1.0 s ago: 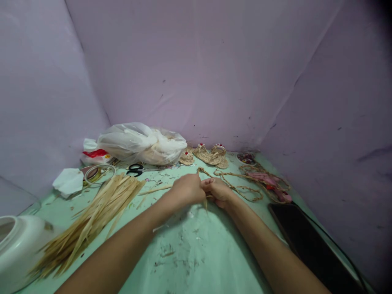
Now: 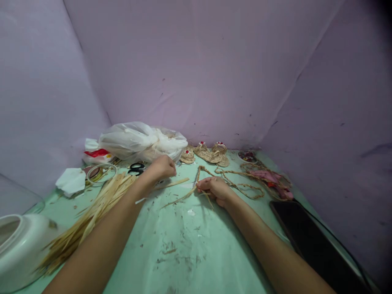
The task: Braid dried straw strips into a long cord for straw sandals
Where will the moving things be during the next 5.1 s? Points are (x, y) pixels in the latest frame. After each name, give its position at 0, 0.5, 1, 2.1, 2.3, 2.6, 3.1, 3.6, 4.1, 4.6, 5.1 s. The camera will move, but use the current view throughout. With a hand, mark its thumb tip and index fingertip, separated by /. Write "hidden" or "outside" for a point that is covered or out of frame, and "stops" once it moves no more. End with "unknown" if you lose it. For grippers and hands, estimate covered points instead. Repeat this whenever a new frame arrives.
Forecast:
thin straw strip: (175, 184) (176, 192) (174, 203) (178, 201) (178, 203) (176, 208) (175, 211) (177, 214) (178, 213) (200, 223) (216, 217)
left hand: (174, 175)/(176, 176) (185, 184)/(186, 185) (191, 190)/(193, 190) (196, 188)/(193, 189) (197, 189)/(195, 191) (194, 190)/(195, 191) (195, 187)/(194, 188) (193, 189)/(195, 191) (194, 188)/(194, 190) (197, 189)/(197, 186) (197, 189)/(196, 190)
right hand: (197, 186)/(197, 186) (198, 186)/(198, 185) (198, 187)/(197, 185) (197, 189)/(197, 190) (202, 190)/(202, 191) (198, 196)/(196, 195) (200, 183)/(200, 186) (198, 187)/(199, 189) (198, 187)/(197, 189) (200, 186)/(200, 185) (198, 184)/(200, 185)

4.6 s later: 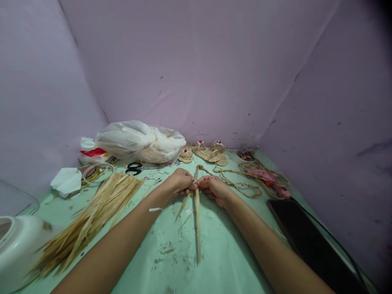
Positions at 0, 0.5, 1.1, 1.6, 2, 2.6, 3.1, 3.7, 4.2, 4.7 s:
thin straw strip: (198, 222) (214, 216) hidden hidden hidden hidden hidden hidden hidden hidden
right hand: (198, 185)/(198, 184) (196, 183)/(198, 185) (201, 187)/(203, 190) (197, 195)/(196, 197) (197, 186)/(197, 188) (196, 187)/(197, 189) (209, 203)/(208, 196) (221, 220)/(225, 225) (221, 227)/(225, 230) (219, 232)/(223, 237)

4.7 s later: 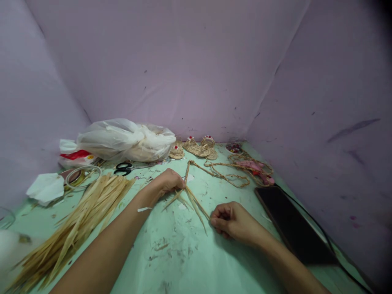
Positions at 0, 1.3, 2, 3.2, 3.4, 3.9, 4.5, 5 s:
long straw strip: hidden hidden hidden hidden hidden (161, 196) (100, 170) hidden
short straw strip: hidden hidden hidden hidden hidden (163, 209) (155, 200) (154, 203)
left hand: (185, 187)/(185, 187) (182, 186)/(182, 187) (144, 179)/(140, 178) (132, 182)/(133, 181) unknown
right hand: (211, 224)/(215, 227) (188, 184)/(187, 184) stops

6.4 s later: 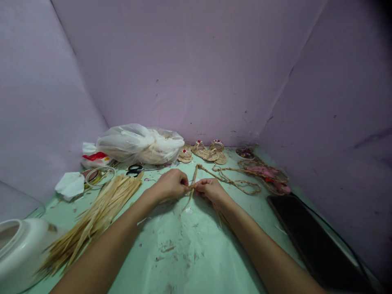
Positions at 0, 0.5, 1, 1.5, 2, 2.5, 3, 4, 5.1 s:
short straw strip: (178, 194) (174, 199) (177, 202) (179, 219) (193, 221) (210, 223) (208, 221) (209, 223) (216, 223)
left hand: (187, 190)/(187, 190) (192, 189)/(182, 194) (190, 191)/(188, 196) (192, 190)/(194, 193) (192, 189)/(193, 186) (193, 192)/(194, 192) stops

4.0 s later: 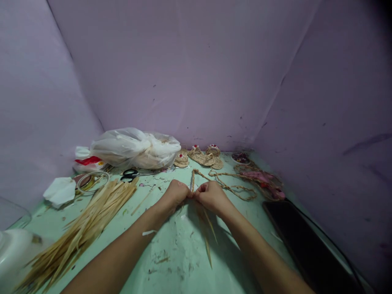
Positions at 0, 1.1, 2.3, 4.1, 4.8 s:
left hand: (190, 196)/(189, 195) (190, 195)/(189, 196) (150, 177)/(151, 179) (188, 198)/(187, 197) (188, 197)/(186, 200)
right hand: (197, 196)/(197, 200) (189, 193)/(191, 195) (190, 194)/(190, 196) (189, 200)/(189, 198) (197, 199)/(190, 200)

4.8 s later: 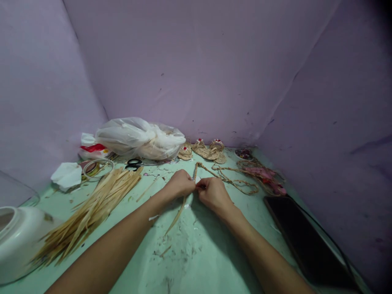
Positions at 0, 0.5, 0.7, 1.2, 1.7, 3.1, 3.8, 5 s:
wide straw strip: hidden hidden hidden hidden hidden (206, 194) (219, 215) (213, 214)
right hand: (200, 190)/(194, 190) (191, 200)/(189, 201) (188, 206)/(187, 205) (193, 185)/(193, 189) (199, 192)/(200, 197) (177, 167)/(182, 173) (199, 190)/(198, 190) (198, 189)/(197, 193)

